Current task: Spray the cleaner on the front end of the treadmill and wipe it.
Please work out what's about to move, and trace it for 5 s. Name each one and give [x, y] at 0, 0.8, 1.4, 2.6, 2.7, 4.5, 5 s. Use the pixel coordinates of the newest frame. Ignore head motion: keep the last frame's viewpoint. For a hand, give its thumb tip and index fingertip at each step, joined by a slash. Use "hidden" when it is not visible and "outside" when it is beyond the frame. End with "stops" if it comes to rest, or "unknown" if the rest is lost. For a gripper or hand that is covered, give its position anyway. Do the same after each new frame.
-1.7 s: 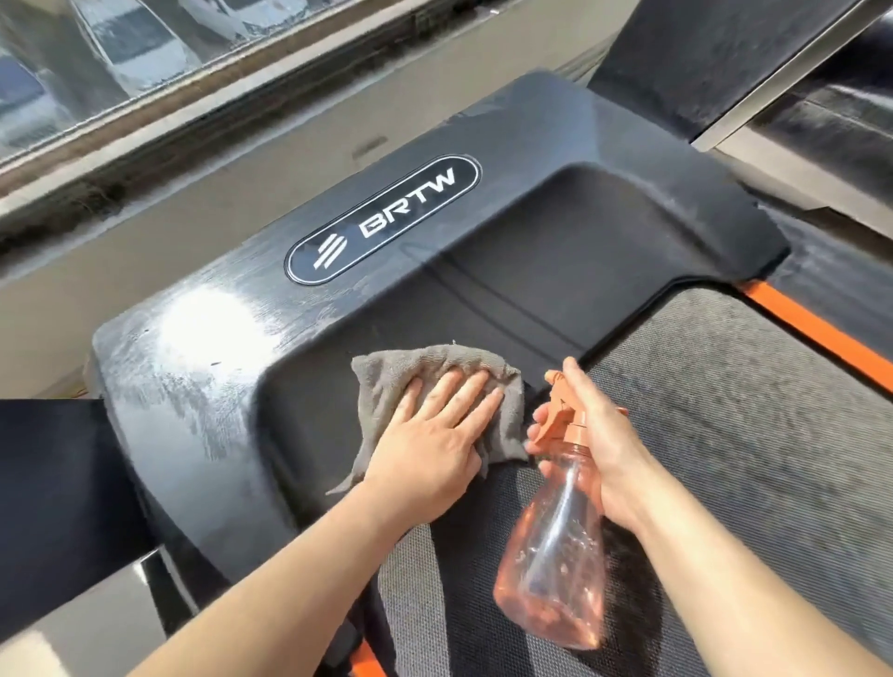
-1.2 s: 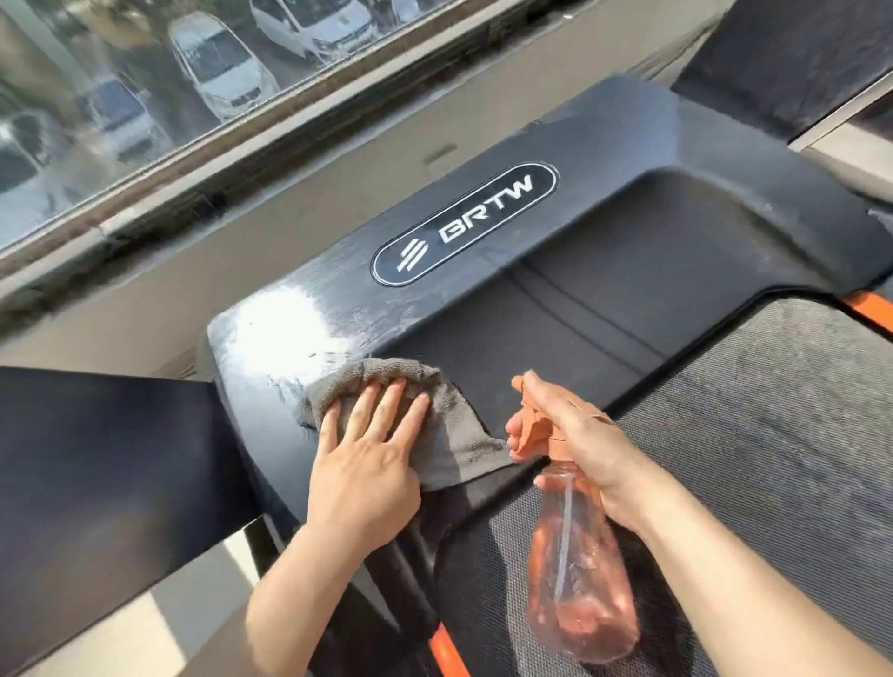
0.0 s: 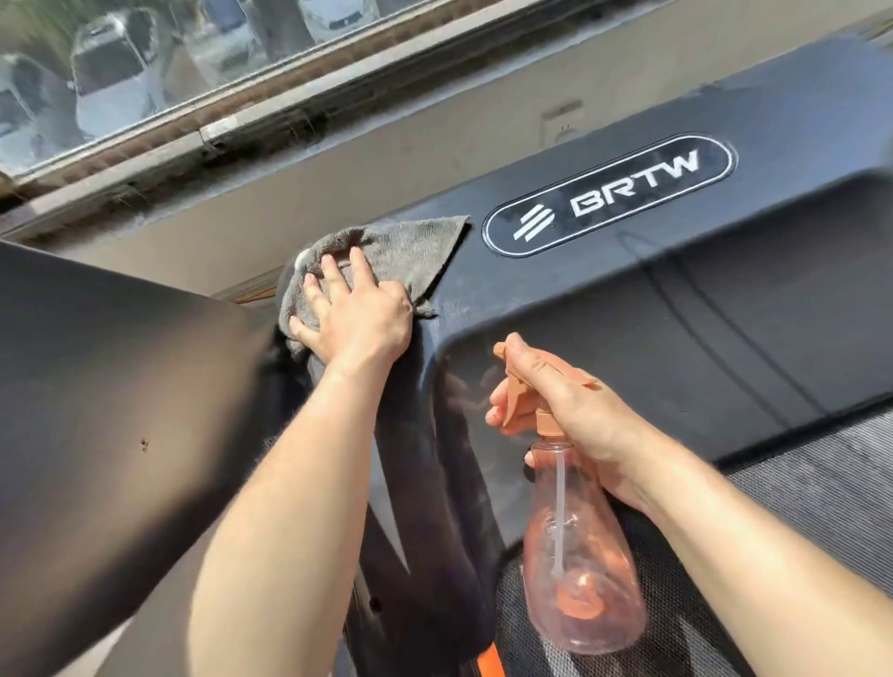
gray cleaning cloth: [366, 279] [487, 384] [547, 400] outside hidden outside outside
translucent orange spray bottle: [575, 516] [640, 585] [728, 618] hidden hidden outside outside
left hand: [380, 286]/[352, 250] [536, 444]/[534, 372] [581, 448]/[593, 391] outside unknown
right hand: [508, 329]/[486, 379] [636, 382]/[579, 416] [813, 429]/[721, 449] unknown

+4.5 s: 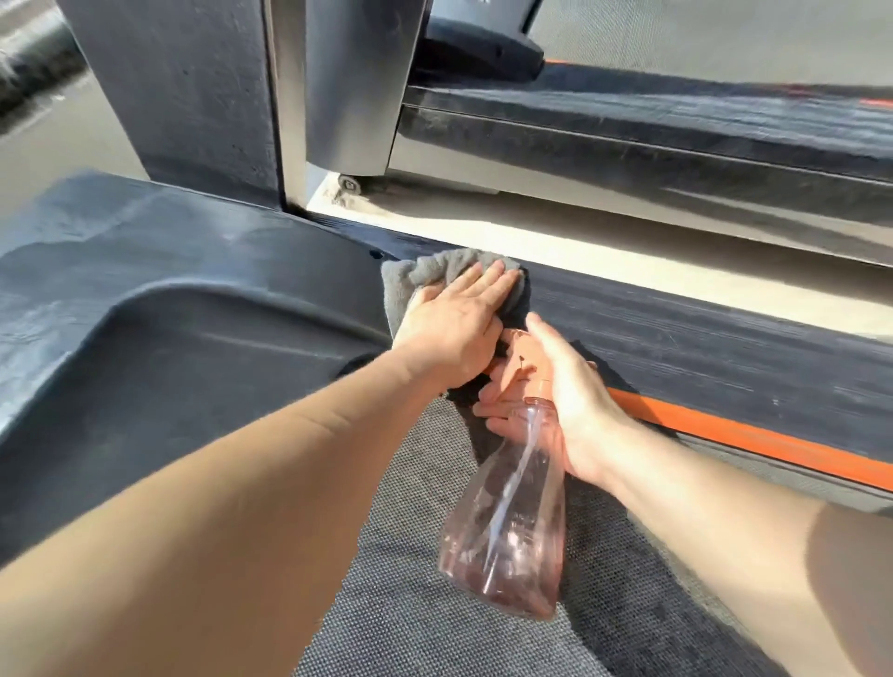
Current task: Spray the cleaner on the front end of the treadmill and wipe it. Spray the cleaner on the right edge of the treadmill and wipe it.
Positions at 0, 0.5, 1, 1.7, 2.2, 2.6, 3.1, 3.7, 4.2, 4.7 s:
gray cleaning cloth: [449, 290] [471, 341] [479, 360] [452, 525] [461, 595] [532, 652] outside outside outside outside
translucent orange spray bottle: [513, 491] [600, 529] [611, 602] outside outside outside outside outside outside outside
left hand: [489, 310]/[511, 258] [497, 338]/[523, 292] [497, 382]/[529, 322] [489, 562]/[513, 481] [515, 638]/[512, 535] outside/[556, 568] outside/[534, 607] outside outside outside
right hand: [525, 313]/[494, 352] [621, 339]/[582, 399] [610, 380]/[579, 426] [689, 518]/[601, 548] [747, 569]/[667, 614] [779, 639]/[692, 639] outside outside outside outside

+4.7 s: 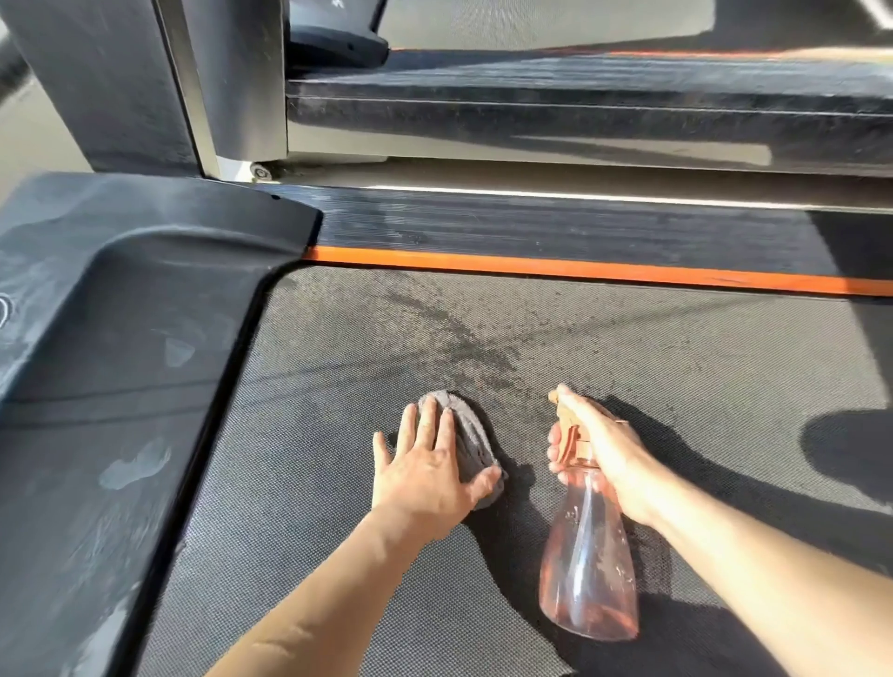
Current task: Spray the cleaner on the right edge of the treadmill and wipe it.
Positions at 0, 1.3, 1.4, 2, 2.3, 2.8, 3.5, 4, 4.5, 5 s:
gray cleaning cloth: [460, 447] [387, 470] [359, 462] [324, 363] [398, 375] [314, 420] [266, 411] [313, 414] [277, 342] [244, 275]
translucent orange spray bottle: [586, 530] [551, 513] [543, 501] [496, 477] [507, 485] [490, 478] [405, 424] [395, 411] [407, 422] [407, 422]
left hand: [495, 464]/[442, 403] [409, 493]/[404, 433] [374, 488]/[369, 425] [343, 352]/[310, 320] [430, 376]/[426, 331] [341, 418]/[324, 363] [287, 395]/[271, 354] [352, 409]/[352, 365] unknown
right hand: [552, 388]/[538, 418] [493, 376]/[488, 412] [487, 366]/[477, 398] [449, 338]/[431, 378] [467, 350]/[451, 377] [455, 332]/[450, 358] [329, 398]/[310, 362] [312, 408]/[312, 337] unknown

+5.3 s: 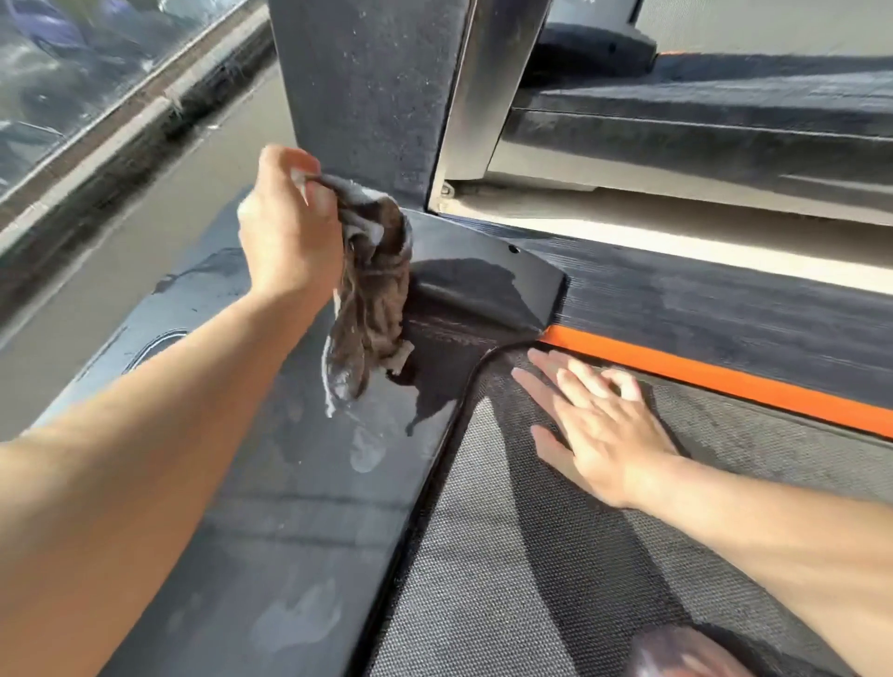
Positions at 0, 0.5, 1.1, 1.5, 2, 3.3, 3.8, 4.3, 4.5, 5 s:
gray cleaning cloth: [366, 286] [544, 283] [574, 279] [598, 295] [729, 325] [525, 442] [541, 601] outside outside outside
translucent orange spray bottle: [684, 656] [684, 656] [684, 656] [684, 656] [684, 656] [684, 656] outside outside outside outside
left hand: [302, 188]/[301, 165] [598, 306]/[599, 261] [609, 318]/[613, 266] [585, 368]/[595, 316] [729, 404]/[735, 345] [516, 516]/[499, 508] outside outside outside outside
right hand: [535, 423]/[525, 379] [522, 433]/[528, 406] [610, 379]/[603, 403] [558, 302]/[569, 273] [703, 341]/[706, 300] unknown

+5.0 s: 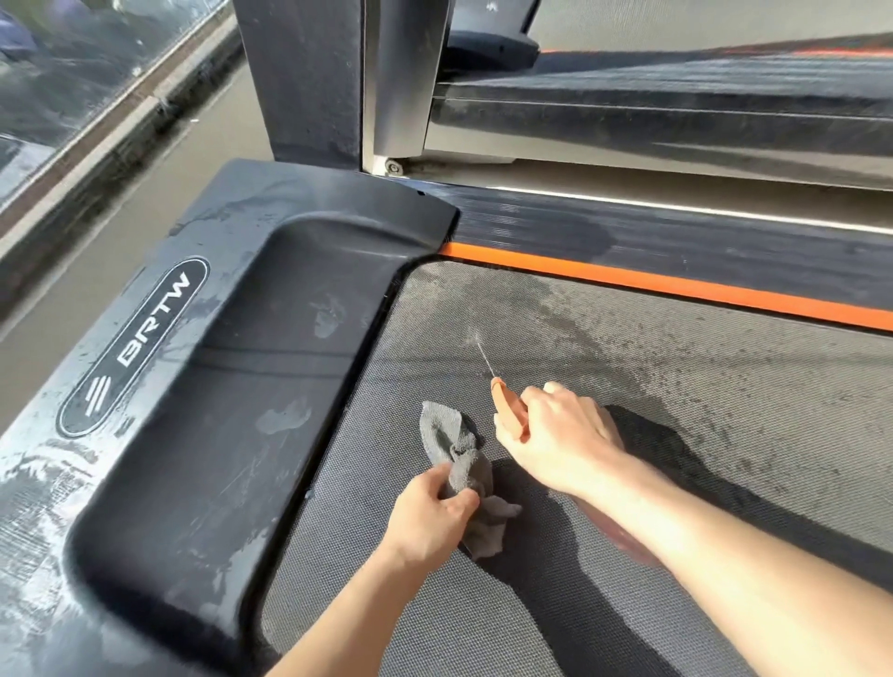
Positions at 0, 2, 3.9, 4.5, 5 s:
gray cleaning cloth: [466, 475] [377, 545] [379, 351] [418, 316] [463, 376]
translucent orange spray bottle: [593, 496] [554, 468] [511, 385] [572, 401] [605, 440]
left hand: [473, 495]/[476, 500] [353, 532]/[356, 537] [362, 304]/[348, 308] [426, 303]/[421, 293] [498, 380]/[499, 366]
right hand: [494, 409]/[527, 416] [452, 417]/[481, 420] [430, 320]/[456, 331] [499, 312]/[525, 336] [547, 347]/[558, 352]

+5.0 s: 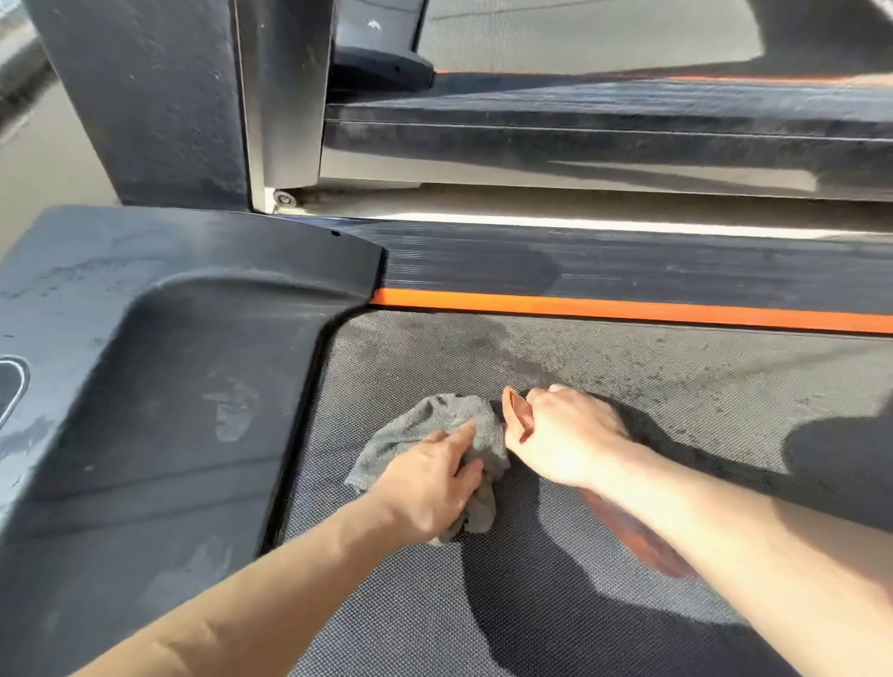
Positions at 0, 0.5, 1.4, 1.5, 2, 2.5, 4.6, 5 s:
gray cleaning cloth: [433, 458] [373, 488] [336, 558] [344, 541] [359, 559] [401, 560] [478, 436] [550, 496]
translucent orange spray bottle: [611, 503] [585, 557] [545, 595] [540, 589] [553, 599] [574, 586] [733, 487] [751, 475]
left hand: [479, 457]/[471, 434] [367, 537]/[391, 487] [326, 557]/[366, 500] [345, 538]/[367, 493] [348, 562]/[353, 538] [416, 598]/[432, 509] [514, 448]/[502, 397] [592, 532]/[605, 454]
right hand: [524, 403]/[532, 403] [479, 448]/[492, 460] [417, 493]/[458, 502] [412, 504]/[448, 497] [416, 519]/[460, 492] [447, 502]/[477, 485] [621, 411]/[619, 398] [615, 434]/[630, 424]

